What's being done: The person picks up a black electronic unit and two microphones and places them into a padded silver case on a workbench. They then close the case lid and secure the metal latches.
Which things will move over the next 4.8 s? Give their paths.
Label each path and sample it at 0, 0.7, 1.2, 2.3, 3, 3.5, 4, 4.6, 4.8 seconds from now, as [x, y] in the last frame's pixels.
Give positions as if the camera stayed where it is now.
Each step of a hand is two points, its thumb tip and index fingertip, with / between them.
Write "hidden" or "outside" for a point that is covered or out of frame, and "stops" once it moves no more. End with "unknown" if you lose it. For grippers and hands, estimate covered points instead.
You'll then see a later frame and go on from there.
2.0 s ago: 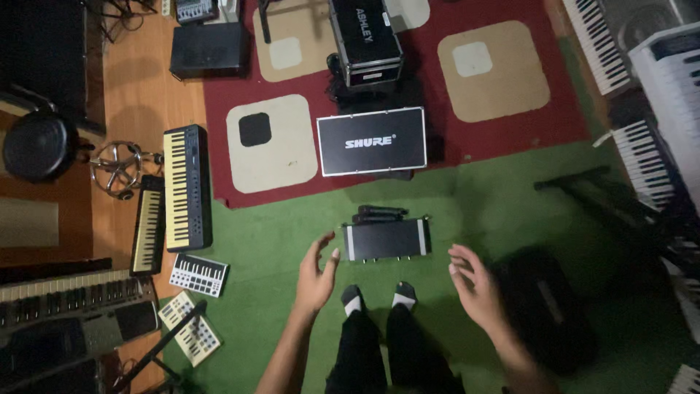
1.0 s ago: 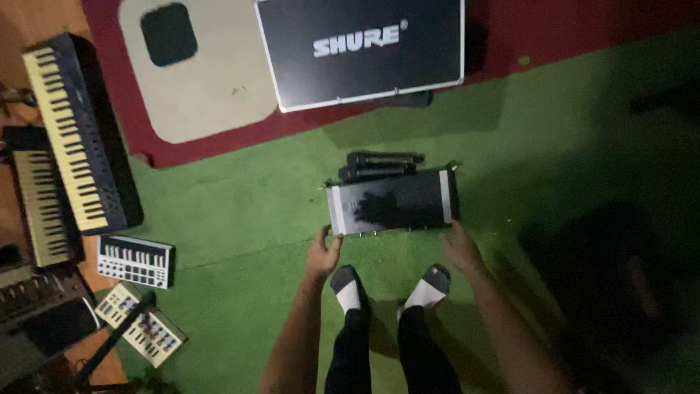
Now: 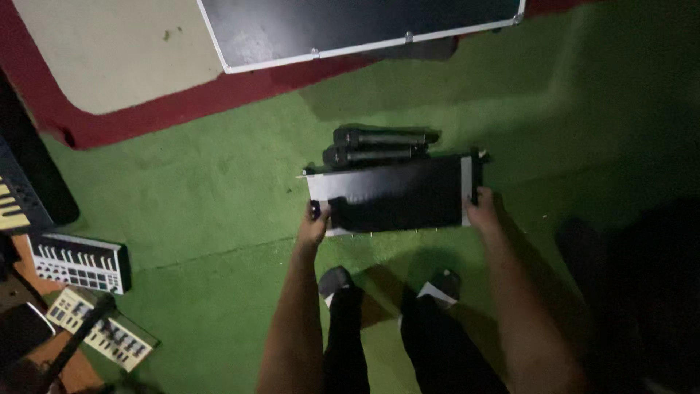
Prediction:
left hand: [332, 204]/[310, 195] [233, 250]/[222, 234] outside unknown
right hand: [464, 195]/[481, 184] [474, 225]/[487, 207] [614, 385]/[614, 315] outside unknown

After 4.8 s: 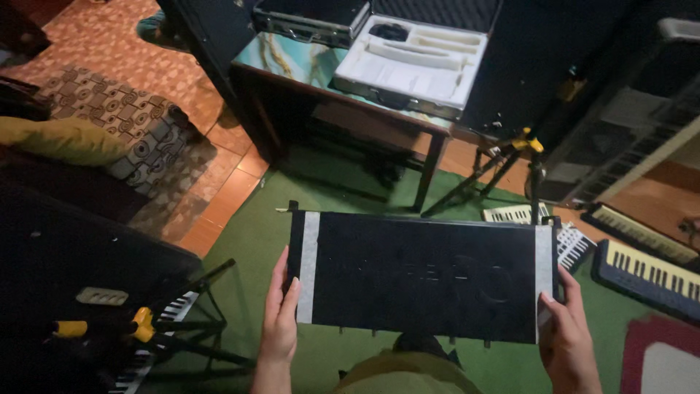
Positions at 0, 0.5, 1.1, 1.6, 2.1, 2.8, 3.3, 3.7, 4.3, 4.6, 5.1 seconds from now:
black electronic receiver unit: [423, 277] [427, 214] [406, 143] [375, 103] [384, 74] [398, 65] stops
left hand: [297, 281]/[290, 250] [316, 225]/[305, 203] [317, 151]/[307, 135] [303, 88]/[297, 75] [324, 61]/[318, 51] [354, 52]/[347, 43] [357, 60]/[349, 52] [357, 59]/[349, 55] [358, 58]/[351, 53] stops
right hand: [548, 298]/[552, 264] [537, 216]/[539, 195] [494, 140]/[498, 129] [448, 119]/[453, 120] [449, 87]/[458, 88] [445, 76]/[454, 79] [445, 78]/[455, 82] [440, 75]/[451, 78] stops

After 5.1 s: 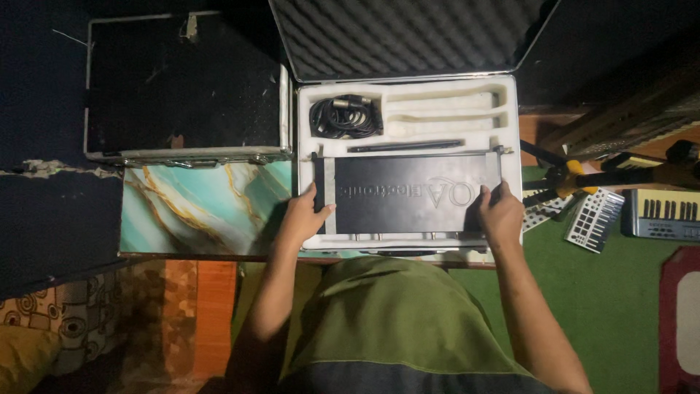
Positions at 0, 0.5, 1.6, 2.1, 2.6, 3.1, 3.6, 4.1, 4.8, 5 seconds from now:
left hand: [334, 207]/[312, 181] [336, 204]/[315, 181] [356, 214]/[333, 189] [355, 211]/[335, 185] [383, 194]/[373, 163] [365, 175]/[344, 143] [365, 176]/[337, 145] [382, 208]/[369, 176] [382, 225]/[371, 197] [381, 237]/[374, 210]
right hand: [485, 189]/[505, 181] [473, 195]/[505, 179] [450, 195]/[479, 175] [435, 211]/[453, 176] [417, 194]/[422, 163] [452, 174]/[473, 142] [452, 174]/[467, 145] [429, 199]/[440, 168] [462, 226]/[468, 191] [484, 241]/[485, 210]

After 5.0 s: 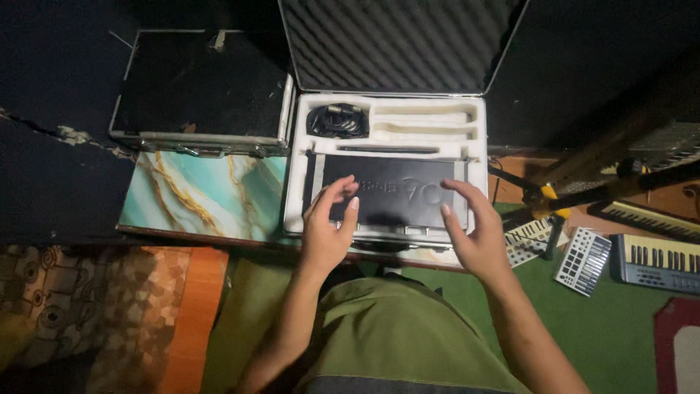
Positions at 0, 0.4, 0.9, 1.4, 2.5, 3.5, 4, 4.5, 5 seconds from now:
left hand: [356, 199]/[351, 177] [340, 209]/[333, 219] [417, 271]/[432, 256] outside outside outside outside outside outside
right hand: [443, 208]/[445, 182] [467, 239]/[463, 248] outside outside outside outside outside outside outside

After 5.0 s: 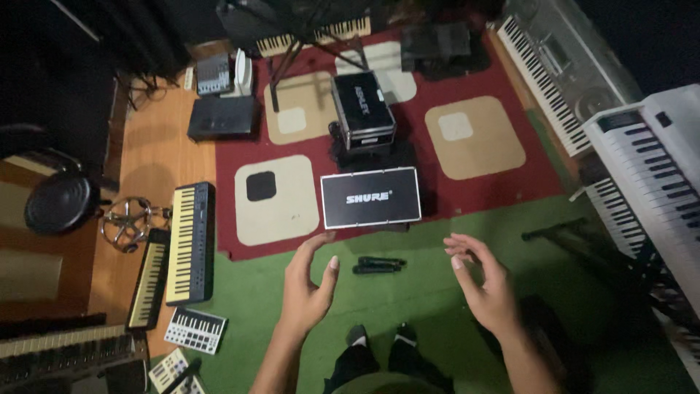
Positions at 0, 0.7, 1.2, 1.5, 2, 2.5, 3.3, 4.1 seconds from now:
black wireless microphone: [376, 269] [376, 269] [376, 269] [376, 269] [409, 246] [413, 276] [384, 253] [370, 200]
left hand: [334, 261]/[328, 239] [347, 199]/[345, 192] [372, 214]/[370, 206] [382, 229]/[379, 221] [386, 242]/[379, 231] [378, 258]/[382, 244] [356, 218]/[355, 222] [332, 204]/[326, 190]
right hand: [454, 261]/[454, 238] [418, 213]/[419, 204] [419, 223]/[421, 215] [426, 234]/[427, 226] [423, 234]/[421, 223] [426, 257]/[420, 247] [411, 235]/[407, 233] [431, 184]/[422, 185]

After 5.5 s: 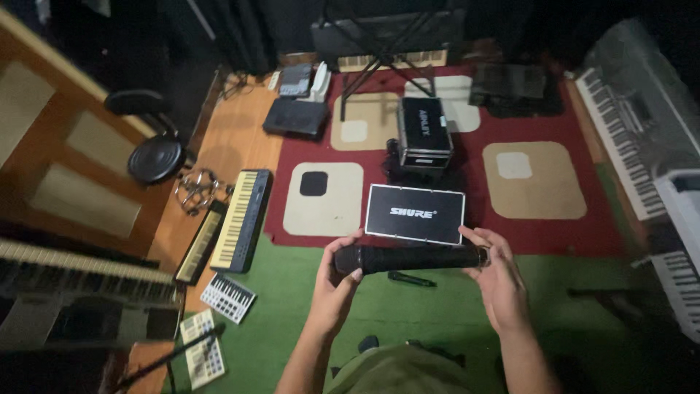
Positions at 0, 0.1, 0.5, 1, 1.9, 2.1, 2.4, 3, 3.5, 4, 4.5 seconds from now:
black wireless microphone: [411, 258] [409, 268] [372, 313] outside outside outside outside outside outside outside outside
left hand: [359, 268]/[351, 239] [353, 280]/[348, 259] [313, 348]/[302, 324] outside outside outside outside outside outside outside outside
right hand: [496, 247]/[477, 233] [481, 250]/[468, 240] [431, 277]/[420, 266] outside outside outside outside outside outside outside outside

